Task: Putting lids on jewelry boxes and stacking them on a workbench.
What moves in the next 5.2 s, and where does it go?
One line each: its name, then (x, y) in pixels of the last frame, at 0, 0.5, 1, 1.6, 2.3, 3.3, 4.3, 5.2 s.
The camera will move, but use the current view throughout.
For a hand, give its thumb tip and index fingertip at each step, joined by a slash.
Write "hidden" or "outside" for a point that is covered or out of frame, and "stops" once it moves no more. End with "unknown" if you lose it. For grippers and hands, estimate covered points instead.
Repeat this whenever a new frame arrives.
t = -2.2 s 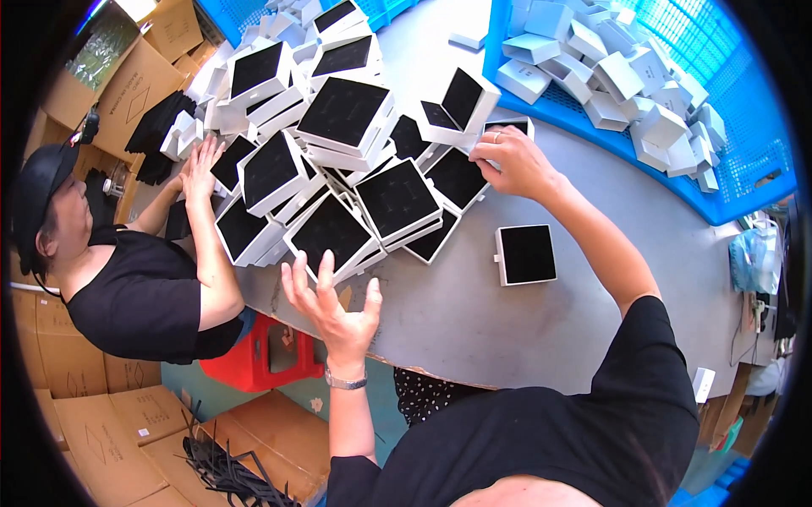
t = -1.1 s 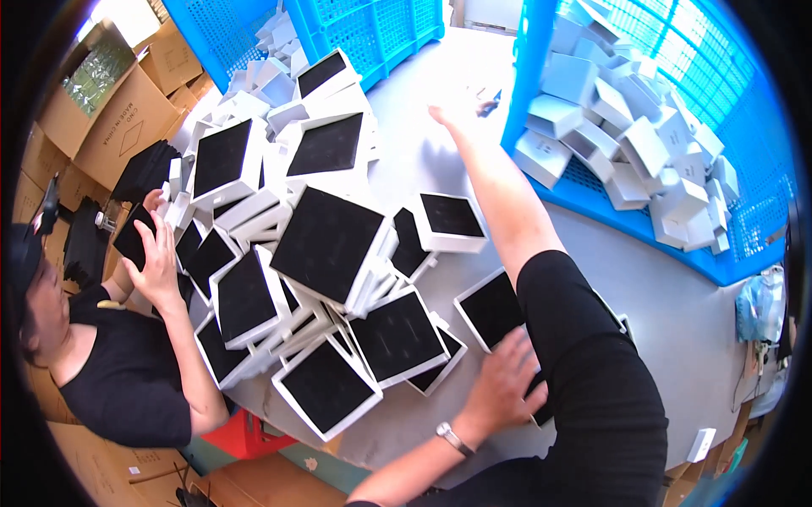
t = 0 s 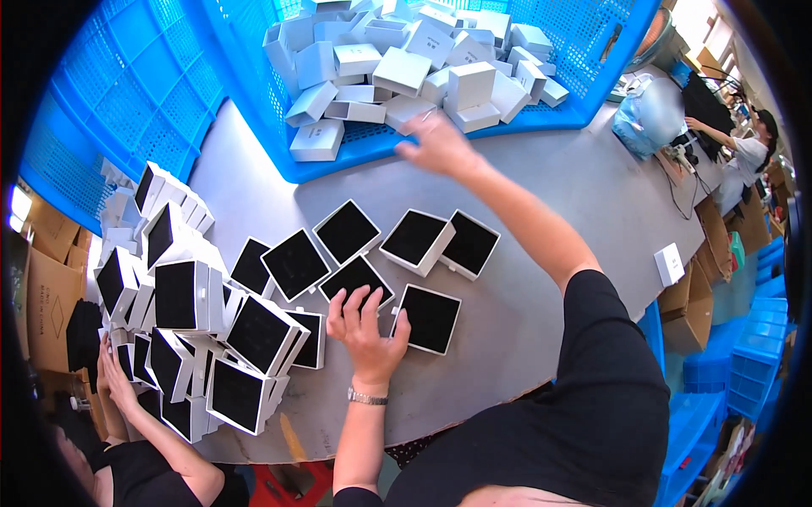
white box tray with black insert: (428, 319) (430, 338) (458, 337) (468, 350) (471, 350) hidden hidden hidden
white box sleeve lid with logo: (471, 86) (507, 179) (527, 306) (519, 340) hidden (490, 365) (496, 339) (488, 349)
left hand: (402, 317)/(383, 292) (451, 358)/(428, 322) (462, 376)/(447, 332) (469, 378)/(465, 342) (473, 378)/(481, 342) (494, 370)/(436, 314) (484, 395)/(474, 394) (473, 368)/(465, 357)
right hand: (402, 148)/(404, 125) (522, 194)/(516, 176) (536, 321)/(526, 300) (519, 357)/(513, 330) unknown

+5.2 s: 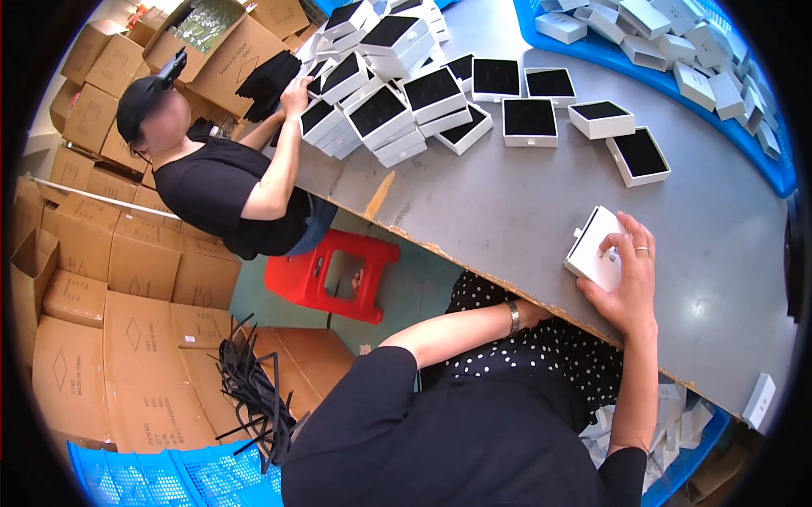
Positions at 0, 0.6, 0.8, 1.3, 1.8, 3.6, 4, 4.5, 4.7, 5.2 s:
white box tray with black insert: (638, 155) (638, 155) (638, 155) (638, 155) (638, 155) (624, 177) (629, 177) (620, 180) (623, 183) (614, 185)
white box sleeve lid with logo: (599, 248) (596, 250) (592, 243) (592, 246) (687, 291) hidden hidden hidden hidden hidden
white box sleeve lid with logo: hidden hidden hidden hidden hidden (672, 143) (672, 143) (669, 182) (663, 192) (649, 216)
white box sleeve lid with logo: hidden hidden hidden hidden hidden (720, 137) (751, 166) stops
left hand: (560, 313)/(564, 301) (562, 306)/(568, 293) (561, 306)/(568, 293) (541, 295)/(545, 288) (540, 312)/(552, 298) (591, 216)/(588, 181) (602, 217)/(604, 169) (597, 213)/(607, 146) (593, 213)/(610, 151) (588, 217)/(609, 159)
right hand: (589, 279)/(608, 248) (589, 282)/(606, 248) (587, 274)/(602, 241) (577, 277)/(598, 241) (673, 321)/(693, 277) (716, 149)/(728, 128) (689, 149)/(707, 119) (675, 222)/(680, 158) (663, 227)/(655, 155) (647, 242)/(643, 173)

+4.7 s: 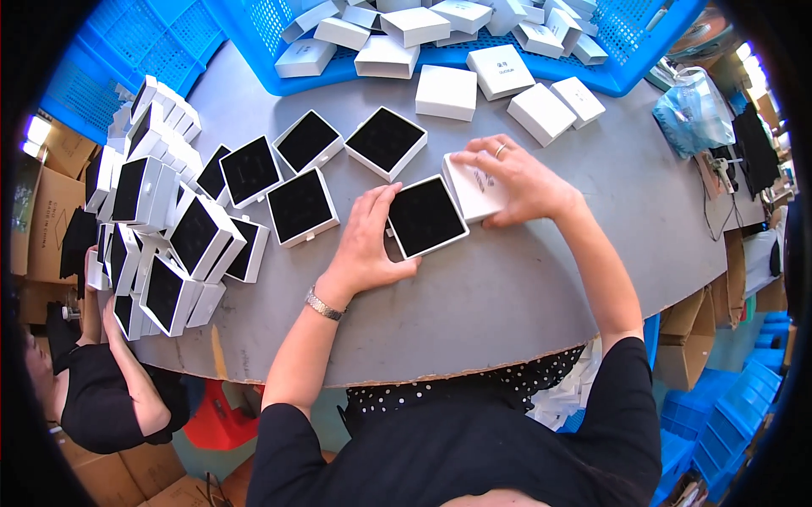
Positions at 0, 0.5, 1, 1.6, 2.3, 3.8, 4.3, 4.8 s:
white box tray with black insert: (426, 217) (417, 228) (417, 227) (423, 230) (422, 250) hidden hidden hidden
white box tray with black insert: (386, 142) (386, 142) (386, 142) (386, 142) (386, 142) (398, 251) (406, 253) hidden
white box sleeve lid with logo: (477, 184) (471, 219) (469, 221) (472, 226) (443, 237) hidden hidden hidden
white box sleeve lid with logo: (447, 93) (447, 93) (447, 93) (447, 93) (447, 93) (499, 184) (456, 237) (434, 260)
left hand: (411, 257)/(399, 184) (407, 264)/(401, 194) (406, 263)/(401, 195) (409, 267)/(407, 194) (441, 282)/(405, 177) (395, 291)/(386, 249) (402, 291)/(388, 245) (447, 279)/(407, 202)
right hand: (492, 221)/(452, 158) (482, 248)/(446, 189) (481, 250)/(445, 190) (479, 254)/(451, 192) (453, 266)/(419, 209) (515, 197)/(515, 142) (459, 273)/(442, 196) (434, 294)/(416, 228)

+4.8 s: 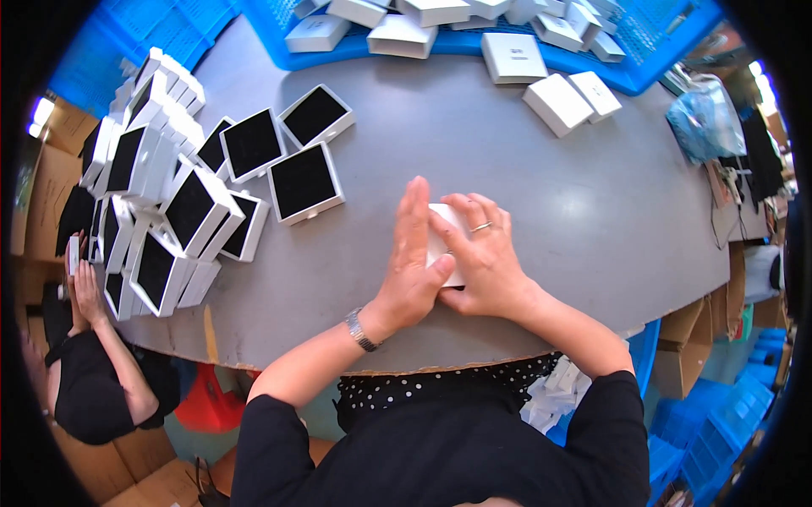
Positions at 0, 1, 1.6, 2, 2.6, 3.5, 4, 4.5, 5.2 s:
white box tray with black insert: (304, 183) (388, 228) (431, 248) (426, 244) hidden hidden hidden hidden hidden
white box tray with black insert: (316, 117) (316, 117) (316, 117) (316, 117) (316, 117) (385, 201) (392, 239) (397, 224) hidden
white box tray with black insert: (252, 144) (252, 144) (252, 144) (252, 144) (252, 144) (252, 144) (252, 144) (252, 144) (378, 175)
white box sleeve lid with logo: (558, 104) (542, 190) (490, 238) (486, 233) (505, 245) hidden hidden hidden hidden
white box sleeve lid with logo: (514, 57) (514, 57) (514, 57) (514, 57) (514, 57) (467, 154) (445, 215) (430, 225) hidden
left hand: (457, 265)/(419, 182) (385, 275)/(375, 224) (419, 286)/(422, 235) (414, 288)/(416, 242) (416, 209)/(393, 147) (384, 250)/(365, 208) (387, 280)/(381, 236) (420, 232)/(380, 154) (373, 219)/(377, 194)
right hand: (439, 281)/(426, 210) (570, 168)/(568, 144) (483, 272)/(468, 195) (484, 270)/(459, 203) (507, 283)/(489, 214) (495, 201)/(448, 137) (458, 254)/(427, 192) (439, 270)/(414, 204) (441, 67)/(419, 38)

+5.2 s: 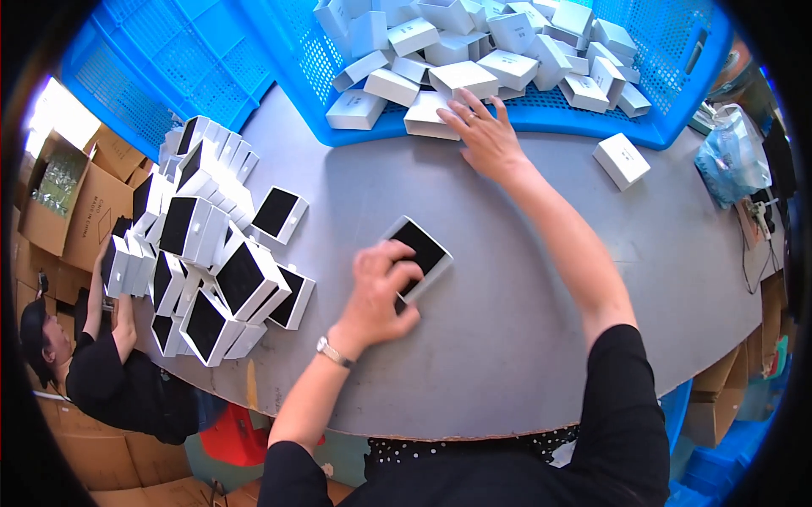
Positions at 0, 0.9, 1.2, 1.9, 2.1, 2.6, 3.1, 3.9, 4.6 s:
white box tray with black insert: (412, 259) (441, 301) (441, 316) (430, 329) hidden hidden hidden hidden hidden
white box tray with black insert: (246, 280) (246, 280) (246, 280) (246, 280) (246, 280) (268, 274) (306, 283) (447, 373) (450, 371)
white box tray with black insert: (272, 302) (272, 302) (272, 302) (272, 302) (272, 302) (289, 293) (332, 299) stops
white box sleeve lid with logo: (622, 161) (622, 161) (622, 161) (622, 161) (622, 161) (622, 161) (578, 171) (538, 364) (504, 377)
white box sleeve lid with logo: (434, 117) (503, 292) (495, 307) (474, 326) (451, 347) (663, 349) hidden hidden hidden
left hand: (408, 297)/(411, 275) (427, 337)/(419, 281) (425, 354)/(420, 303) (454, 347)/(414, 261) (470, 324)/(429, 250) (280, 301)/(271, 268) (342, 305)/(339, 263) (429, 406)/(439, 320) (452, 401)/(444, 322)
right hand: (473, 141)/(449, 113) (506, 326)/(489, 249) (504, 335)/(473, 267) (490, 349)/(463, 284) (472, 353)/(443, 290) (653, 326)/(686, 287) (585, 192)/(592, 157) (536, 384)/(523, 361) (506, 398)/(488, 376)

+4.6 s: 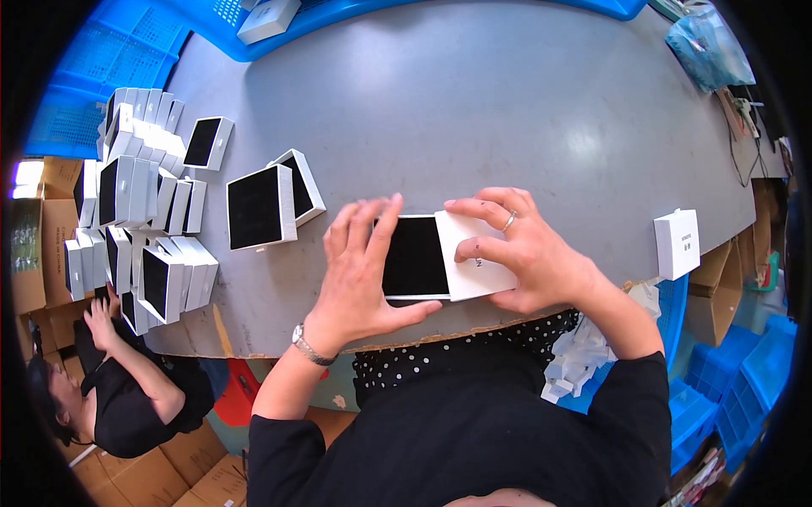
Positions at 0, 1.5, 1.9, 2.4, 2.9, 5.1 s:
white box tray with black insert: (260, 208) (393, 222) (402, 212) (407, 239) (396, 236) hidden
white box sleeve lid with logo: hidden (487, 136) (491, 200) (478, 228) (477, 232) hidden
left hand: (426, 297)/(396, 202) (393, 268)/(348, 188) (397, 250)/(368, 170) (400, 276)/(393, 197) (399, 277)/(390, 191) (436, 18)/outside
right hand: (490, 285)/(461, 259) (486, 140)/(464, 96) (521, 240)/(481, 172) (502, 258)/(454, 201) (472, 269)/(437, 212) unknown

